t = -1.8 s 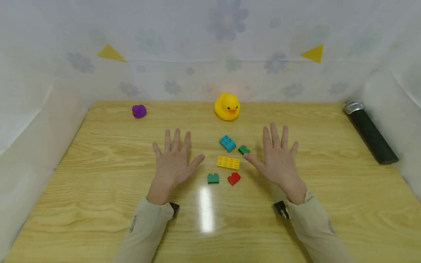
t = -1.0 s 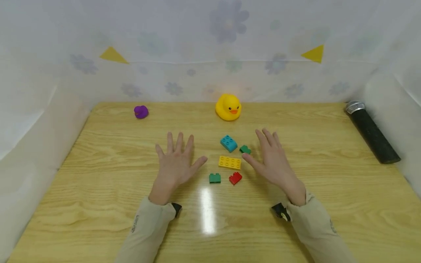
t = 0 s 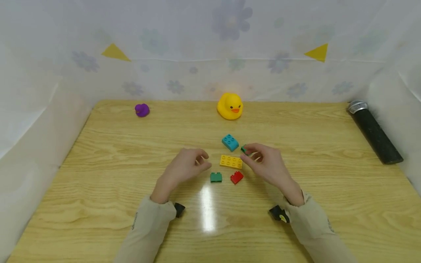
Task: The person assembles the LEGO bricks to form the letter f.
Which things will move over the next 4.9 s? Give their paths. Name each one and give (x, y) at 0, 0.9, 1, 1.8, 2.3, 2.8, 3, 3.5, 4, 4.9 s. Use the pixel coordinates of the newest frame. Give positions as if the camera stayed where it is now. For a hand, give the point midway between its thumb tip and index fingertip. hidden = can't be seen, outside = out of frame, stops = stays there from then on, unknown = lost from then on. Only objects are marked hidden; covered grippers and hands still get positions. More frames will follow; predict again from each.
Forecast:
left hand: (211, 162) (214, 174) (215, 175) (217, 178) (217, 180) (218, 180) (218, 181) (217, 177) stops
right hand: (244, 153) (242, 158) (242, 158) (241, 160) (241, 160) (241, 160) (242, 160) (242, 160) (242, 166) (238, 173)

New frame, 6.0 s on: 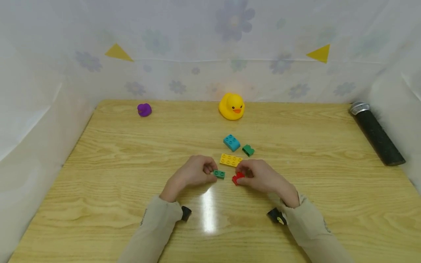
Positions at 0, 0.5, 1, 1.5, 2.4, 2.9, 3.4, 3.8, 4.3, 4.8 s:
red LEGO brick: (237, 178) (238, 178) (239, 176) (239, 175) (237, 165) (232, 170) (226, 175) stops
left hand: (218, 176) (218, 176) (218, 176) (218, 176) (219, 177) (222, 181) stops
right hand: (239, 178) (241, 179) (240, 179) (240, 177) (238, 167) (233, 172) (226, 178) stops

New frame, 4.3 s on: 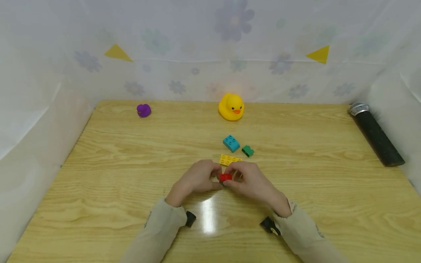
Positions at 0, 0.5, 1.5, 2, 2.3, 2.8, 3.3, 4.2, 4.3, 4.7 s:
right hand: (226, 181) (227, 181) (226, 183) (225, 183) (225, 183) (225, 183) (227, 182) (235, 167) (235, 168) (236, 171)

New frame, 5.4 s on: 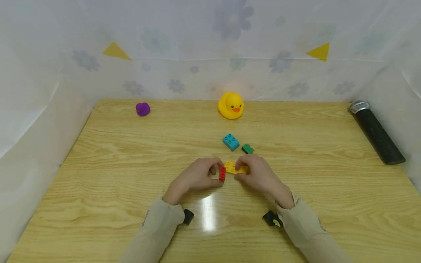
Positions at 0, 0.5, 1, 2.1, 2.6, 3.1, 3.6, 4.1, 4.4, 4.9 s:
long yellow LEGO brick: (235, 168) (236, 170) (236, 168) (235, 161) (230, 171) (226, 172) stops
right hand: (238, 174) (240, 175) (239, 168) (236, 162) (229, 172) (226, 174) stops

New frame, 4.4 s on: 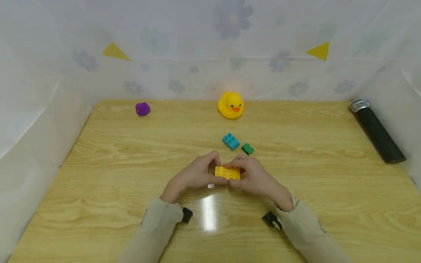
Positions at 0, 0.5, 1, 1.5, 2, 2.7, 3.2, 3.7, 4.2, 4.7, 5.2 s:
small green LEGO brick: (247, 149) (247, 149) (247, 149) (247, 149) (247, 149) (247, 149) (245, 149) (243, 152) (244, 153) (240, 157) (239, 160)
right hand: (227, 174) (228, 175) (227, 176) (227, 176) (227, 176) (245, 150) (251, 144) (248, 150) (247, 151) (241, 156) (239, 161)

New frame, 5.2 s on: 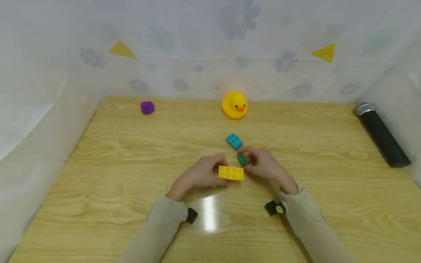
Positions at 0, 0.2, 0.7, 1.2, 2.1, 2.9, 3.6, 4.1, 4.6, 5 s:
small green LEGO brick: (243, 159) (242, 160) (243, 156) (240, 151) (230, 167) stops
right hand: (243, 161) (243, 161) (243, 157) (241, 153) (229, 170) (229, 172) (229, 173) (229, 173) (232, 170) (238, 158)

